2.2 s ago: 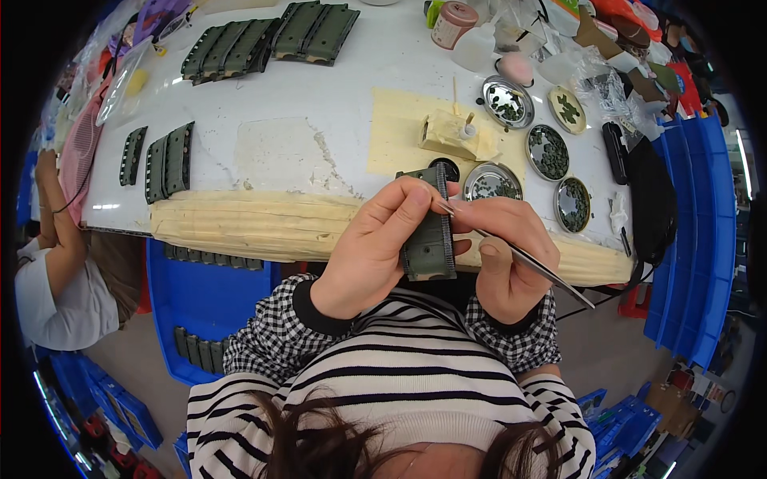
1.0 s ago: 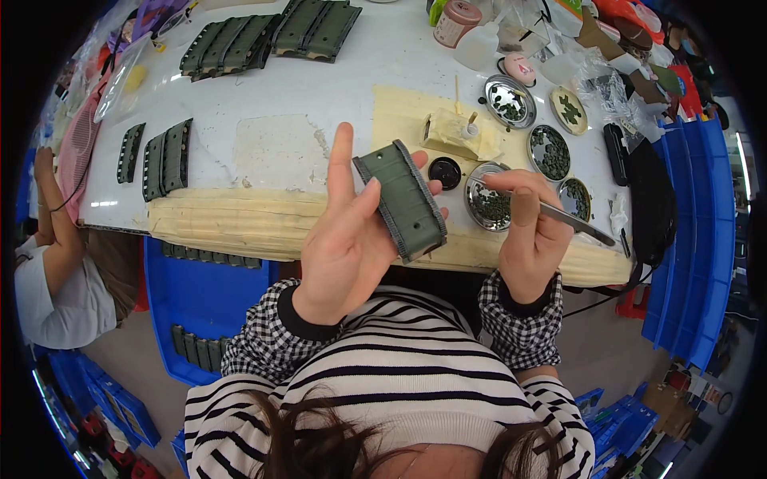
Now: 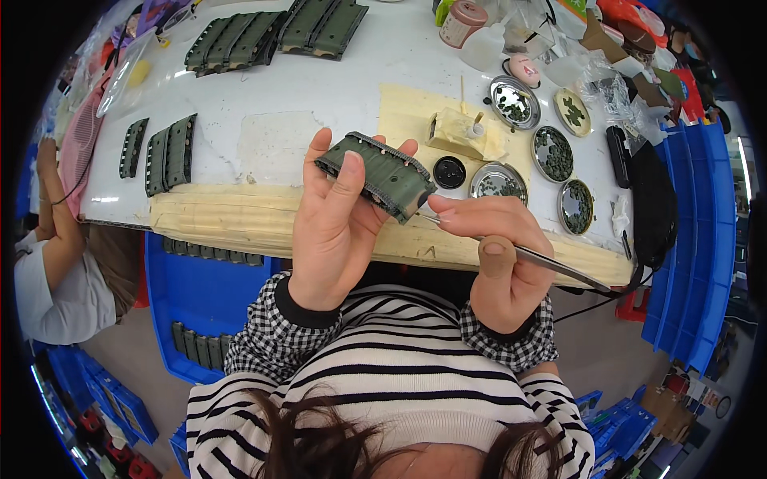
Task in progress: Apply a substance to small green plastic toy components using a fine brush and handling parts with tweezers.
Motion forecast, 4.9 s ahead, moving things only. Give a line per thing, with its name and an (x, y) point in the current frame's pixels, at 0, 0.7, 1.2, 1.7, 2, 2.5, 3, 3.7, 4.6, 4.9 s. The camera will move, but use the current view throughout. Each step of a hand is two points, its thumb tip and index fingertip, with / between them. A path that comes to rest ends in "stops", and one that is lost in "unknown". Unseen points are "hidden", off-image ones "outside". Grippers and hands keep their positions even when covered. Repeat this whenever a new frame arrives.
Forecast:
green camouflage toy tank hull: (376, 176) (369, 175) (367, 175) (370, 173) (391, 166) (380, 119) (405, 139) (403, 158) (388, 137) (371, 137)
metal tweezers: (518, 251) (508, 247) (507, 245) (503, 265) (522, 288) (522, 284) (514, 266) (508, 283) (579, 259) (623, 123)
left hand: (339, 151)/(347, 126) (341, 159)/(334, 132) (343, 160)/(330, 131) (335, 162)/(336, 131) (323, 132)/(373, 132) (324, 100)/(380, 105) (344, 105)/(406, 116) (328, 113)/(380, 128) (328, 112)/(390, 126) (319, 113)/(379, 126)
right hand: (466, 237)/(450, 215) (450, 231)/(439, 215) (449, 229)/(438, 213) (438, 248)/(434, 221) (483, 289)/(474, 249) (498, 288)/(477, 237) (458, 232)/(453, 196) (468, 241)/(451, 201) (521, 243)/(535, 190) (594, 107)/(584, 97)

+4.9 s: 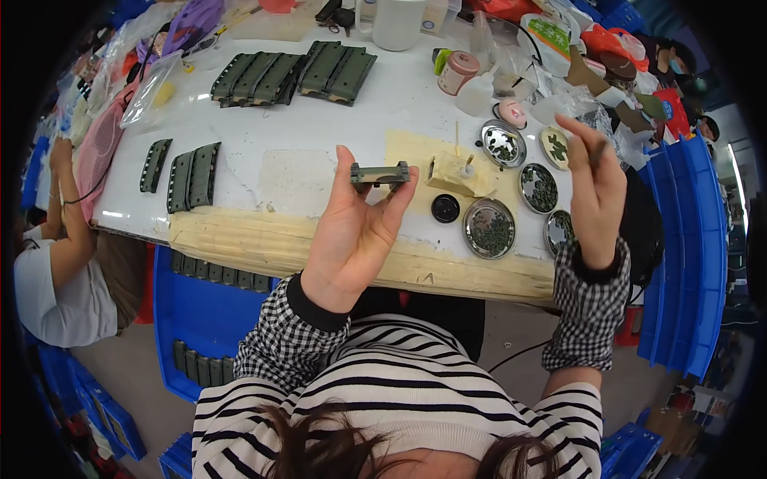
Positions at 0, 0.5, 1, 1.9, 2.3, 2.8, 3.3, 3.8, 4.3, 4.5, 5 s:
green camouflage toy tank hull: (380, 176) (352, 186) (346, 185) (349, 197) (349, 197) (348, 199) (348, 201) (349, 201) (367, 207) (375, 217) (363, 227)
metal tweezers: (596, 153) (511, 83) (547, 252) (528, 250) (529, 250) (556, 233) (555, 225) (555, 224) (583, 208) (561, 166) (508, 92)
translucent plastic glue bottle: (476, 95) (491, 86) (528, 208) (514, 207) (514, 207) (543, 185) (542, 175) (542, 175) (561, 170) (519, 112) (471, 91)
left hand: (337, 152)/(386, 167) (310, 162)/(353, 173) (310, 160)/(339, 181) (312, 167)/(342, 187) (313, 168)/(340, 188) (312, 169)/(340, 188) (311, 170)/(339, 189) (311, 170)/(340, 187) (330, 176)/(353, 179) (355, 192)/(360, 166) (350, 208)/(353, 173)
right hand: (569, 142)/(561, 135) (483, 95)/(502, 85) (542, 228)/(534, 198) (547, 216)/(518, 192) (545, 218)/(523, 192) (560, 204)/(544, 168) (563, 198)/(544, 161) (565, 199)/(545, 162) (560, 185)/(558, 153) (520, 132)/(526, 105) (494, 97)/(500, 80)

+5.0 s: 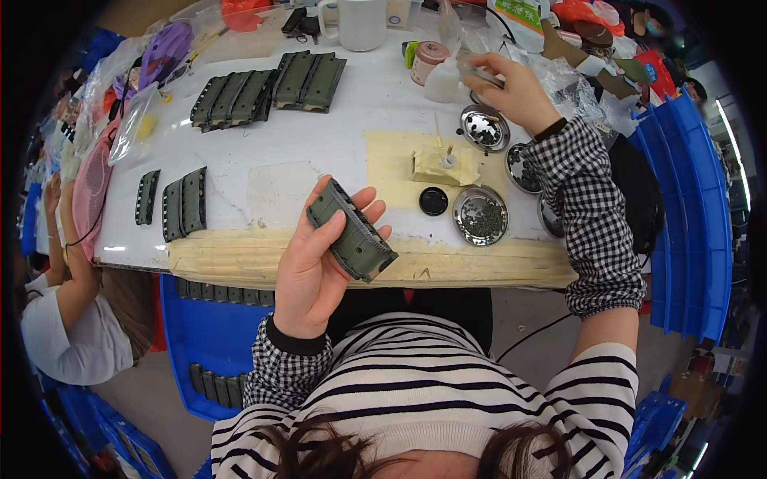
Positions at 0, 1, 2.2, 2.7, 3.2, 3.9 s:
green camouflage toy tank hull: (352, 231) (385, 234) (414, 243) (417, 235) (402, 228) (406, 236)
metal tweezers: (484, 75) (537, 179) (582, 206) (482, 267) (489, 217) (473, 220)
tiny green plastic part: hidden hidden (536, 169) (431, 243) (445, 190) (433, 191)
left hand: (336, 214)/(336, 179) (388, 216)/(388, 188) (423, 258)/(414, 199) (417, 245)/(433, 248) (404, 241)/(385, 178) (406, 252)/(396, 197)
right hand: (469, 83)/(475, 64) (526, 165)/(530, 157) (541, 182)/(555, 177) (446, 267)/(457, 258) (458, 213)/(470, 203) (454, 223)/(454, 209)

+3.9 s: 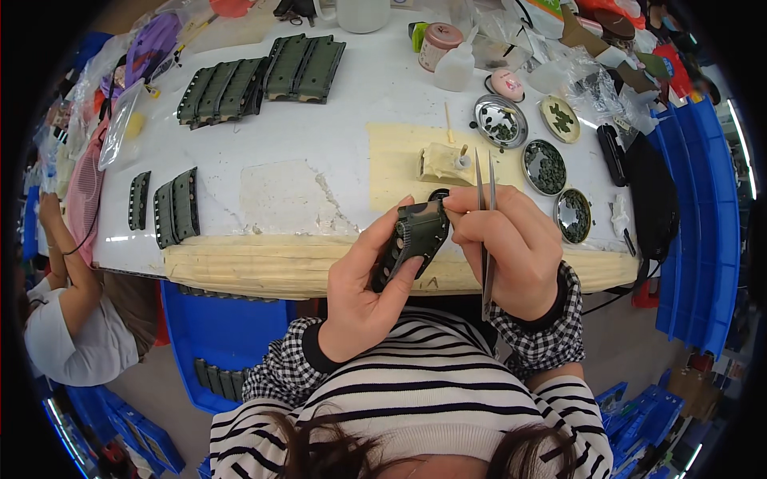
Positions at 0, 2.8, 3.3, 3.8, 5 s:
green camouflage toy tank hull: (411, 242) (321, 249) (321, 249) (321, 249) (283, 242)
metal tweezers: (487, 236) hidden hidden hidden (577, 209)

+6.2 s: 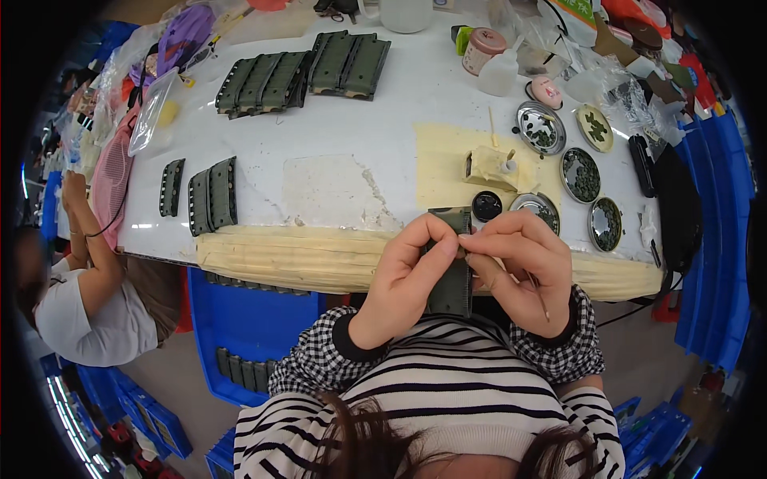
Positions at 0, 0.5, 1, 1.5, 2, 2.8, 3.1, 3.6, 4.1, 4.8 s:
green camouflage toy tank hull: (451, 266) (453, 282) (440, 272) (449, 268) (456, 258) (446, 274) (450, 278) (451, 279) (443, 248) (446, 269)
metal tweezers: (537, 291) (513, 326) (502, 314) (499, 323) (585, 271) (611, 254) (580, 242) (574, 244) (538, 199) (566, 260)
fine needle-tip glue brush: (511, 156) (511, 156) (511, 156) (511, 156) (511, 156) (543, 194) (521, 205) (514, 207) (517, 155) (500, 233)
left hand: (449, 242)/(456, 249) (459, 261)/(475, 241) (443, 278)/(443, 208) (448, 279)/(452, 207) (459, 265)/(461, 215) (431, 223)/(474, 219) (438, 226)/(483, 224) (439, 226)/(481, 226) (431, 232)/(446, 191) (465, 280)/(479, 225)
right hand: (475, 258)/(466, 239) (494, 278)/(485, 257) (469, 255)/(470, 233) (478, 267)/(468, 235) (539, 222)/(543, 201) (559, 189)/(559, 179) (538, 201)/(524, 192) (528, 202)/(517, 194) (529, 159)/(532, 150) (512, 221)/(509, 212)

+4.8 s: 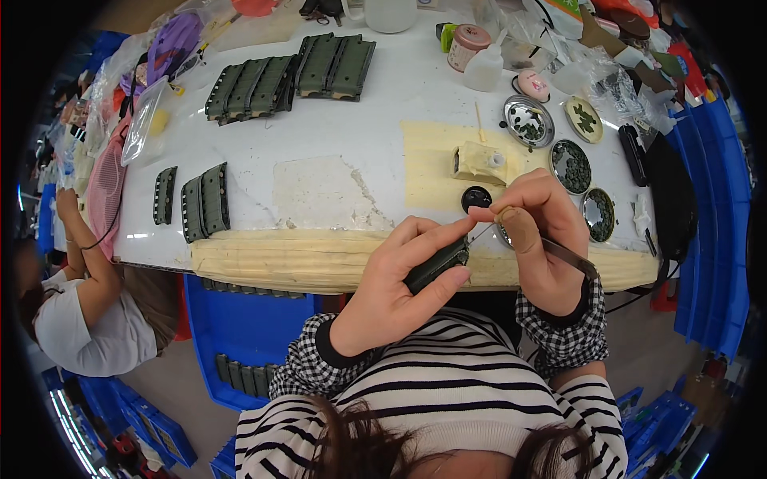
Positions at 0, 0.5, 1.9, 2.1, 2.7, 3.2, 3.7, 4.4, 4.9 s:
green camouflage toy tank hull: (437, 265) (437, 256) (442, 266) (444, 265) (459, 249) (263, 200) (255, 184) stops
metal tweezers: (557, 250) (578, 220) (539, 290) (531, 307) (509, 333) (573, 276) (596, 279) (575, 238) (563, 223)
fine needle-tip glue brush: (489, 226) (524, 180) (507, 152) stops
green camouflage toy tank hull: (354, 69) (354, 69) (354, 69) (354, 69) (354, 69) (354, 69) (354, 69) (342, 113) (392, 234)
left hand: (457, 275)/(469, 219) (451, 268)/(461, 213) (410, 245)/(466, 241) (422, 253)/(465, 237) (437, 263)/(465, 234) (299, 202)/(261, 181) (288, 147)/(255, 140) (366, 125)/(334, 99) (383, 215)/(371, 166)
right hand: (501, 214)/(498, 205) (530, 174)/(529, 168) (476, 262)/(476, 223) (472, 278)/(470, 244) (468, 290)/(454, 256) (528, 241)/(532, 233) (617, 271)/(556, 234) (542, 227)/(542, 214) (531, 211)/(533, 204)

